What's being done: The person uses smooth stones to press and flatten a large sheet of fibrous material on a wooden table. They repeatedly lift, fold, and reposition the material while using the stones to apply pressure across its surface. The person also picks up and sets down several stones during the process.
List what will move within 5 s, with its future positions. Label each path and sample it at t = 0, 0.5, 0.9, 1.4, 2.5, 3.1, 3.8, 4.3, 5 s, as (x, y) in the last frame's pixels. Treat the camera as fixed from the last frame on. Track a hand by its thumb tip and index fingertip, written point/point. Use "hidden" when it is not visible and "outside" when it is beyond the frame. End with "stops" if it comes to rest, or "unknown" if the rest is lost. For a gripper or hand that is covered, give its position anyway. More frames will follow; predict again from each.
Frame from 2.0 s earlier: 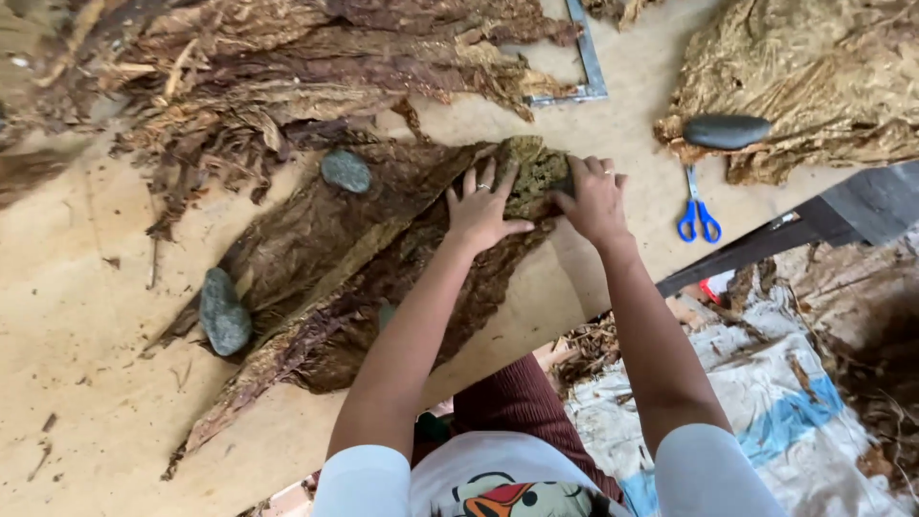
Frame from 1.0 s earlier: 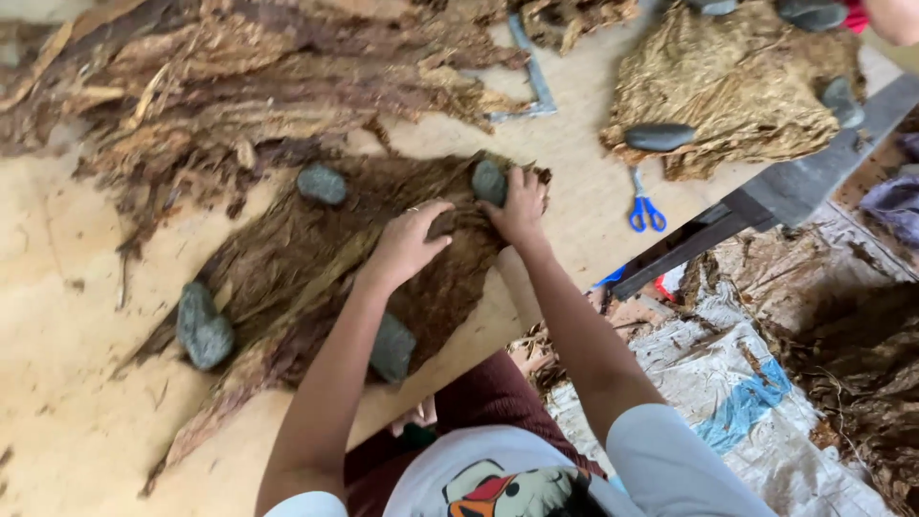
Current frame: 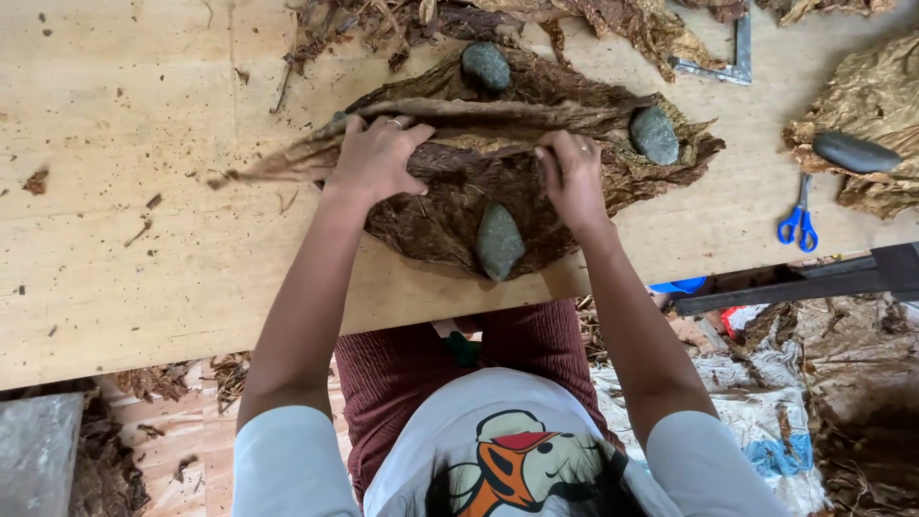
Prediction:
long speckled grey stone: (340, 118) (340, 118) (340, 118) (340, 118) (376, 103) (421, 150) (401, 114) (372, 110) (358, 136)
large brown dried leaf: (481, 151) (474, 158) (479, 153) (472, 158) (473, 168) (485, 153) (496, 150) (498, 150) (512, 143)
left hand: (421, 191)/(429, 138) (416, 196)/(435, 177) (408, 244)/(416, 232) (409, 250)/(404, 230) (314, 226)/(277, 194) (322, 196)/(270, 183) (351, 211)/(294, 153) (360, 215)/(362, 154) (370, 196)/(302, 103)
right hand: (538, 151)/(538, 148) (483, 154)/(482, 143) (424, 183)/(437, 110) (336, 113)/(361, 97) (328, 59)/(329, 78) (383, 138)/(401, 117) (365, 90)/(392, 72) (341, 74)/(369, 62) (313, 133)/(322, 123)

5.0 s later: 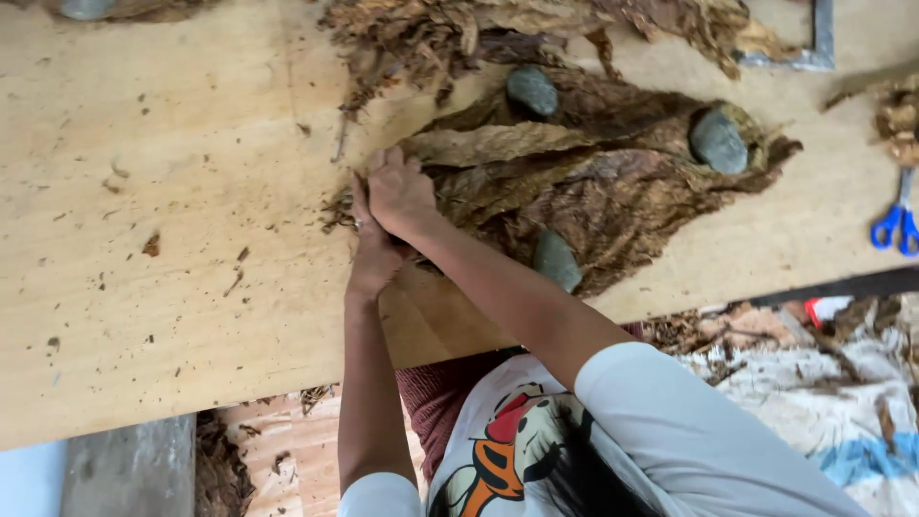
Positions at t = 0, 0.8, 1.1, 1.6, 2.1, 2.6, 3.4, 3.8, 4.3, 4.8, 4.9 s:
long speckled grey stone: (415, 184) (404, 203) stops
dark green-grey pointed stone: (556, 261) (556, 261) (541, 258) (622, 255) (589, 138) (579, 68) (566, 160) (566, 158) (552, 235) stops
large brown dried leaf: (567, 180) (551, 178) (558, 181) (564, 184) (555, 184) (547, 176) (552, 176) (546, 198) (562, 199) (562, 190) (562, 190)
left hand: (432, 243)/(364, 164) (489, 205)/(493, 192) (493, 206)/(503, 178) (521, 217)/(528, 205) (552, 213)/(555, 208) (537, 242)/(566, 226) (557, 215)/(551, 209) (552, 280)/(566, 269) (561, 304)/(559, 309) (523, 267)/(541, 246) (512, 200)/(529, 185)
right hand: (373, 180)/(380, 168) (565, 222)/(573, 212) (526, 301)/(533, 245) (650, 268)/(618, 222) (567, 177)/(570, 125) (553, 97)/(567, 88) (557, 192)/(549, 162) (556, 192)/(554, 166) (533, 266)/(540, 234) (542, 274)/(550, 229) (542, 279)/(547, 231)

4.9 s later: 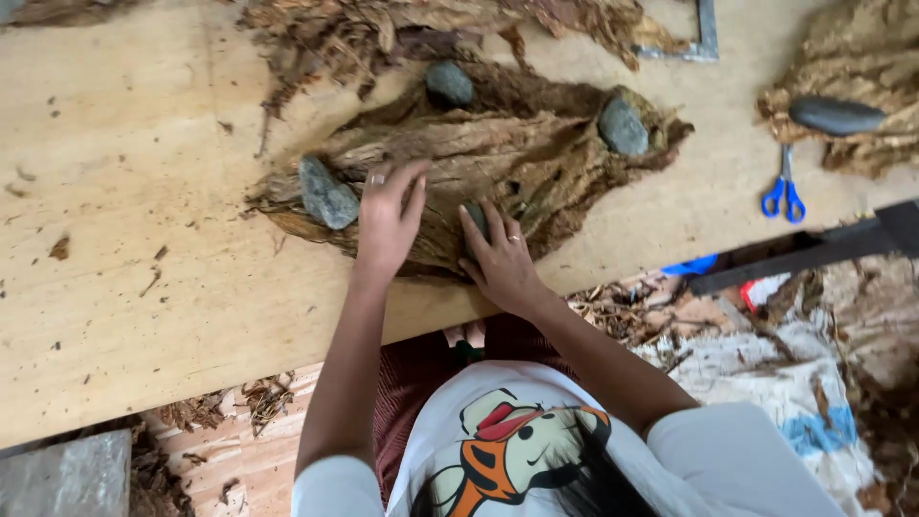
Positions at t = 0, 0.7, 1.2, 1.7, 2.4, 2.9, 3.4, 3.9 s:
rounded blue-grey stone: (449, 83) (439, 77) (438, 72) (438, 104) (459, 93) (447, 86) (462, 84) (462, 84)
left hand: (417, 176)/(431, 160) (437, 133)/(440, 131) (415, 76)/(415, 74) (419, 77)/(419, 67) (470, 50)/(468, 59) (377, 107)/(377, 96) (464, 136)/(479, 119) (555, 186)/(559, 146)
right hand: (461, 259)/(459, 209) (439, 100)/(448, 60) (428, 103)/(439, 43) (438, 133)/(445, 84) (449, 118)/(470, 68) (440, 106)/(459, 68) (523, 49)/(525, 62) (524, 62)/(526, 70)

